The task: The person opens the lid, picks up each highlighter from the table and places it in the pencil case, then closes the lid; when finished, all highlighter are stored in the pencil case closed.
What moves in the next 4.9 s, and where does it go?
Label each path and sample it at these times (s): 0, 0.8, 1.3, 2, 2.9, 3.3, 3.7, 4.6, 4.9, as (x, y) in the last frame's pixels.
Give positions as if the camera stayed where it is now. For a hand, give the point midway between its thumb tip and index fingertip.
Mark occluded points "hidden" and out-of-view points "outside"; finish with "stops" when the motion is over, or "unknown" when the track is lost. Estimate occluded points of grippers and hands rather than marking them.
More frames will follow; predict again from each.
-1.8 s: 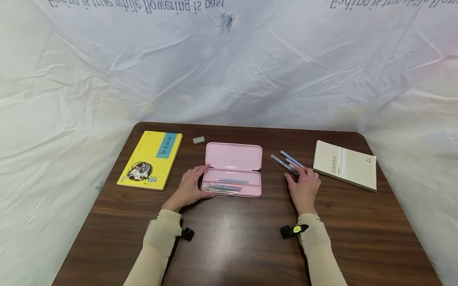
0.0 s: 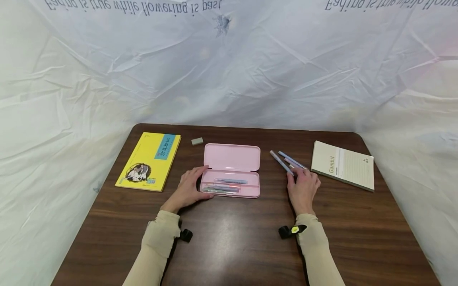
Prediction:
light blue highlighter: (282, 163) (252, 168) (235, 173) (233, 178) stops
right hand: (293, 173) (263, 174) (247, 178) (245, 178) (283, 171) (310, 177) (312, 178) (309, 178) (309, 176)

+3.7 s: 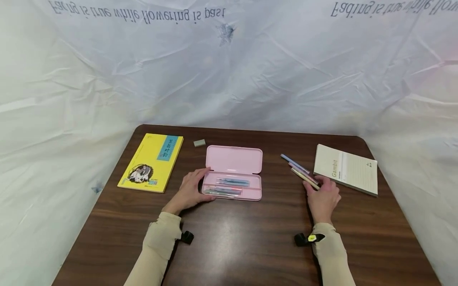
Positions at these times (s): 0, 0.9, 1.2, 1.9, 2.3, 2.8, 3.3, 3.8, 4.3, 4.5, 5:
pale yellow highlighter: (306, 179) (306, 179) (305, 176) (262, 174) (242, 174) (237, 176) stops
right hand: (314, 182) (311, 182) (311, 180) (266, 177) (246, 177) (241, 179) (240, 179) (261, 170) (303, 173) (310, 174) (312, 177)

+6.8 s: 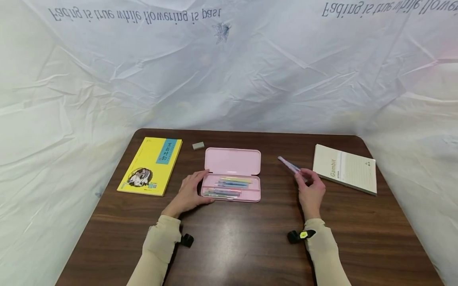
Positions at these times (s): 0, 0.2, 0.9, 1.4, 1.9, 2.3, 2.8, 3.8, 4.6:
pink highlighter: (292, 168) (281, 168) (244, 175) (237, 178) stops
periwinkle blue highlighter: (295, 167) (295, 167) (295, 167) (295, 167) (295, 167) (295, 167) (292, 166) (293, 166) (283, 164)
right hand: (302, 173) (291, 173) (252, 176) (243, 181) (244, 180) (262, 172) (293, 166) (297, 167) (289, 166)

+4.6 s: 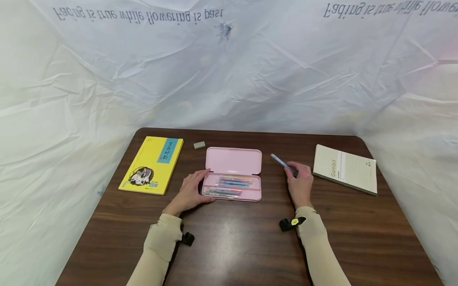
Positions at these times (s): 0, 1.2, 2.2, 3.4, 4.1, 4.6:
periwinkle blue highlighter: (284, 164) (235, 178) (234, 182) (234, 182) hidden hidden
pink pencil case: (233, 174) (233, 174) (233, 174) (232, 178) (230, 184) (231, 185)
right hand: (289, 166) (239, 181) (254, 168) (267, 163) (257, 185) (255, 185)

